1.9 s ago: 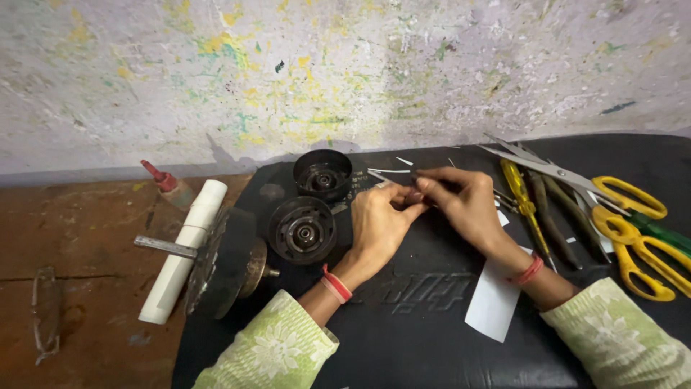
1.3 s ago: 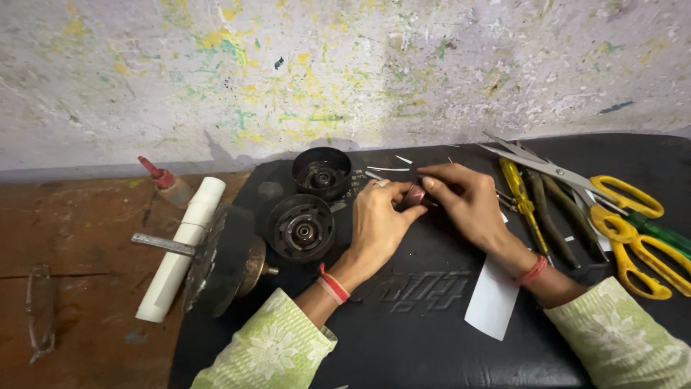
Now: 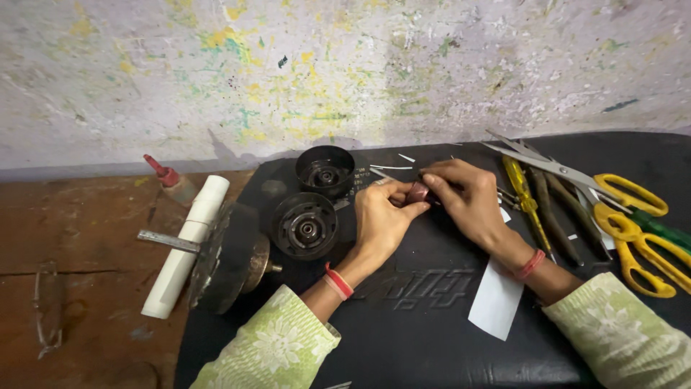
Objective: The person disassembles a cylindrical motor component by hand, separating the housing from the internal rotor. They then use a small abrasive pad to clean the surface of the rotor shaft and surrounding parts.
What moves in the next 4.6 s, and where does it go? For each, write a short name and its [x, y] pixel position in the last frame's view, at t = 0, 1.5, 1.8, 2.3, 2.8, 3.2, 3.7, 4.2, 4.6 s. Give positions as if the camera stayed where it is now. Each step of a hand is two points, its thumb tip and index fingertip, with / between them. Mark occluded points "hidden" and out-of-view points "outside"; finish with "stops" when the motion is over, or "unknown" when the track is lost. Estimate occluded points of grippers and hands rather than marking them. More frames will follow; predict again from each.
small dark green abrasive pad: [424, 179] [433, 184] [436, 190] [444, 199] [442, 193] [457, 168] [453, 175] [424, 184] [425, 183]
left hand: [424, 204]/[416, 193] [411, 201]/[411, 184] [404, 199]/[405, 176] [419, 209]/[414, 185] [426, 204]/[410, 178] [432, 210]/[409, 179] [431, 212]/[414, 177] [430, 210]/[411, 181] [432, 210]/[416, 183]
right hand: [428, 179]/[424, 168] [439, 176]/[434, 167] [441, 208]/[424, 181] [447, 191]/[450, 184] [440, 211]/[440, 183] [457, 162]/[454, 165] [445, 176]/[447, 173] [420, 188]/[421, 184] [423, 189]/[434, 186]

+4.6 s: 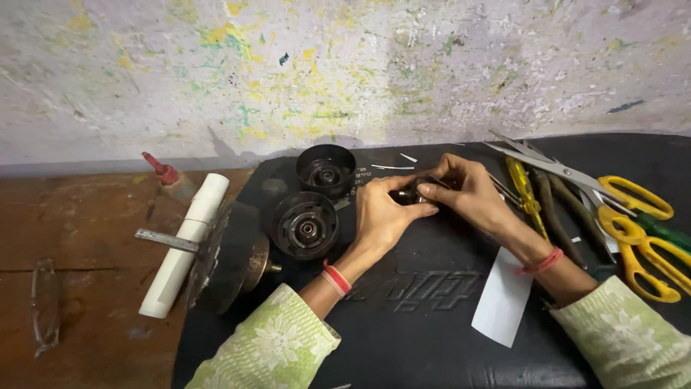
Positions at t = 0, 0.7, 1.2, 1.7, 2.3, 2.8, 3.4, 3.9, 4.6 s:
copper-colored motor rotor with metal shaft: [411, 194] [422, 194] [422, 196] [421, 196] [422, 194] [420, 197] [425, 197] [422, 198] [413, 199]
small dark green abrasive pad: [428, 183] [430, 178] [448, 161] [431, 183] stops
right hand: [425, 188]/[437, 186] [431, 174]/[436, 179] [452, 159]/[445, 168] [433, 179]/[429, 175] [431, 190]/[428, 183] [421, 195]/[433, 189] [434, 191]/[434, 179] [435, 183]/[440, 172] [434, 184]/[434, 178]

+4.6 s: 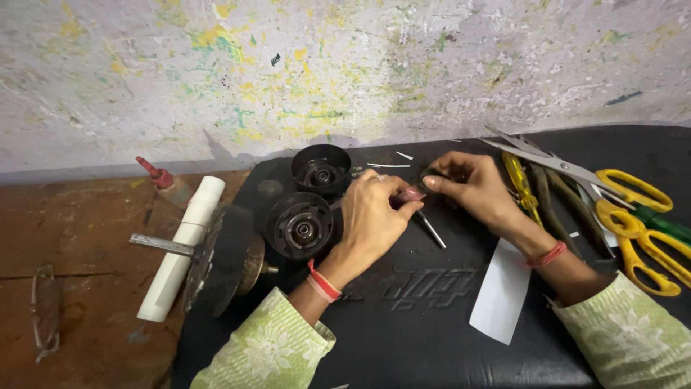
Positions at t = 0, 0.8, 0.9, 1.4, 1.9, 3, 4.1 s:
copper-colored motor rotor with metal shaft: [408, 197] [426, 195] [425, 197] [404, 191] [409, 190] stops
small dark green abrasive pad: [430, 178] [444, 184] [445, 185] [450, 190] [457, 185] [419, 179] [417, 174]
left hand: [420, 204]/[411, 193] [427, 210]/[422, 189] [428, 210]/[421, 191] [415, 194]/[402, 190] [416, 201]/[402, 177] stops
right hand: [429, 181]/[429, 175] [441, 193]/[438, 179] [439, 190]/[438, 182] [456, 161]/[457, 149] [454, 189]/[447, 175] [425, 190]/[417, 179] [414, 168]/[415, 167]

